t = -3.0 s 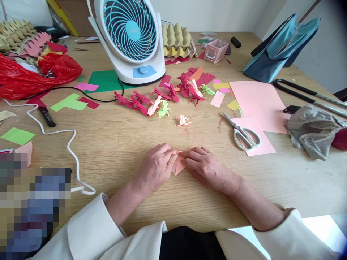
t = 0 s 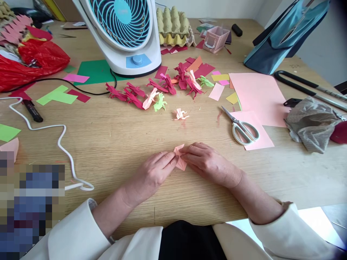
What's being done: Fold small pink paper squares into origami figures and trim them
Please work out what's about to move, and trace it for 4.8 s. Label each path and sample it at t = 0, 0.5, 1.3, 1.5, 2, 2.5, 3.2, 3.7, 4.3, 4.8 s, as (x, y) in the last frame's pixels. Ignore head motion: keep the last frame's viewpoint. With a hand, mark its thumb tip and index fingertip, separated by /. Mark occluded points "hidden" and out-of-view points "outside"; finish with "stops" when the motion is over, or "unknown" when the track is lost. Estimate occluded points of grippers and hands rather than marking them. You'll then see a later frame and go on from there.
left hand: (171, 165)/(181, 157) (170, 165)/(181, 158) (172, 167)/(181, 157) (175, 165)/(180, 154) (176, 163)/(180, 152) (174, 166)/(181, 151) (172, 171)/(180, 155) (167, 173)/(177, 157) (164, 169)/(176, 157) (176, 148)/(173, 152)
right hand: (186, 161)/(181, 162) (187, 163)/(182, 163) (189, 169)/(181, 166) (189, 169)/(180, 166) (188, 170)/(182, 167) (189, 166)/(180, 161) stops

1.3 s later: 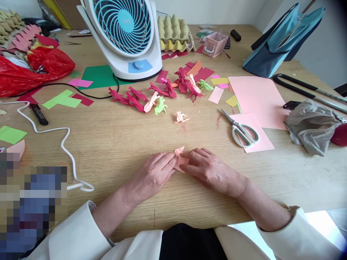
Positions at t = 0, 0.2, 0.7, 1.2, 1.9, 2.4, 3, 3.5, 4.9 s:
left hand: (172, 169)/(181, 159) (175, 167)/(181, 156) (176, 165)/(180, 154) (174, 168)/(181, 153) (172, 173)/(180, 157) (167, 175)/(177, 159) (164, 171)/(176, 160) (176, 150)/(173, 155) (185, 150)/(181, 155)
right hand: (189, 171)/(181, 168) (189, 171)/(181, 168) (188, 172)/(182, 169) (188, 168)/(180, 163) (188, 168)/(182, 166) (187, 168)/(179, 164) (188, 168)/(181, 165) (187, 168)/(179, 164) (184, 161)/(192, 164)

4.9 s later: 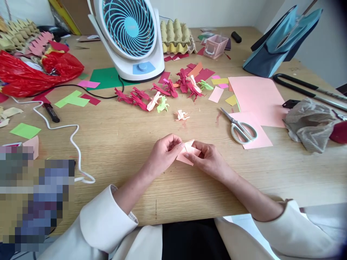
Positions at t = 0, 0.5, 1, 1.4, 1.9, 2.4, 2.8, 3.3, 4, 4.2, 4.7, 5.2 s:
small folded pink paper: (187, 152) (187, 158) (188, 158) (192, 154) (193, 151) (189, 150) (186, 150) (184, 151) (183, 155) (183, 150) (181, 148) (180, 152)
left hand: (185, 144)/(181, 149) (191, 148)/(181, 156) (184, 148)/(180, 156) (185, 148)/(182, 157) (186, 148)/(178, 156) (185, 147)/(178, 153) (187, 150)/(182, 148) (186, 151)/(181, 143) (184, 150)/(182, 146) (178, 140)/(183, 149) (175, 146)/(173, 144) (172, 150)/(173, 150)
right hand: (184, 154)/(191, 158) (183, 155)/(193, 162) (185, 154)/(194, 161) (189, 149)/(193, 156) (191, 145)/(192, 153) (191, 145)/(194, 153) (187, 150)/(191, 155) (192, 143)/(194, 152) (194, 155)/(184, 147) (193, 153)/(188, 153) (191, 151)/(191, 148) (190, 152)/(190, 156)

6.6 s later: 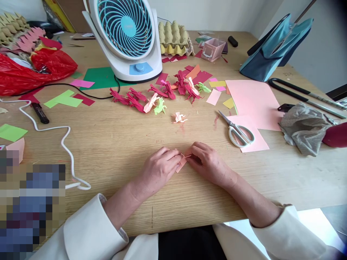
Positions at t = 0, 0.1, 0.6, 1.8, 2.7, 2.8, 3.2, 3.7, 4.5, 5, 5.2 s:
left hand: (180, 163)/(183, 163) (181, 163)/(184, 161) (174, 167)/(186, 160) (181, 160)/(184, 163) (182, 158)/(181, 160) (183, 157)/(181, 160) (183, 157)/(181, 159) (182, 158)/(180, 158) (179, 157)/(181, 157) stops
right hand: (188, 156)/(188, 160) (188, 157)/(188, 161) (189, 167)/(186, 165) (192, 162)/(189, 165) (192, 159)/(194, 163) (192, 159)/(194, 163) (192, 159)/(194, 162) (194, 159)/(190, 161) (195, 169)/(186, 161) (196, 173)/(185, 162) (196, 172)/(186, 162)

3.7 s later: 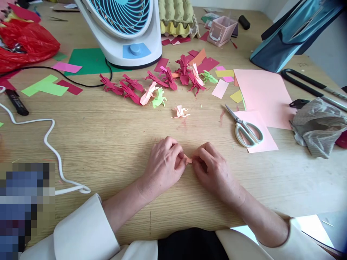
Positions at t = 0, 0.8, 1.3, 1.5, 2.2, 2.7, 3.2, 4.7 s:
small folded pink paper: (186, 160) (185, 161) (186, 160) (186, 160) (187, 160) (180, 160) (173, 170) (174, 157)
left hand: (184, 158)/(181, 159) (181, 157)/(183, 158) (179, 158)/(183, 158) (179, 158)/(183, 158) (182, 157)/(184, 155) (185, 161)/(179, 159) (182, 164)/(177, 162) (175, 146)/(167, 154)
right hand: (197, 160)/(193, 163) (198, 171)/(188, 162) (199, 175)/(187, 163) (199, 175)/(189, 163) (204, 176)/(193, 165) (205, 172)/(196, 167) (201, 167)/(192, 167) (170, 154)/(178, 159)

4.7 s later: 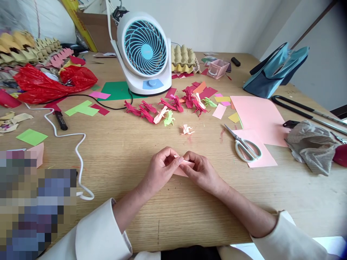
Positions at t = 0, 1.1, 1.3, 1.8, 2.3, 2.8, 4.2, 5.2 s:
small folded pink paper: (182, 166) (183, 163) (183, 163) (185, 161) (184, 164) (184, 165) (181, 165) (172, 163)
white-handled scissors: (243, 145) (243, 145) (243, 145) (243, 145) (243, 145) (243, 145) (243, 145) (227, 155)
left hand: (183, 157)/(176, 163) (183, 158)/(177, 163) (181, 156)/(175, 164) (179, 155)/(182, 154) (182, 158)/(182, 159) (184, 160)/(179, 162) (183, 156)/(180, 162) (182, 159)/(182, 157)
right hand: (179, 164)/(186, 169) (180, 161)/(184, 165) (181, 161)/(185, 165) (184, 156)/(186, 163) (183, 158)/(185, 164) (181, 158)/(182, 165) (179, 163)/(183, 166) (229, 161)/(229, 159)

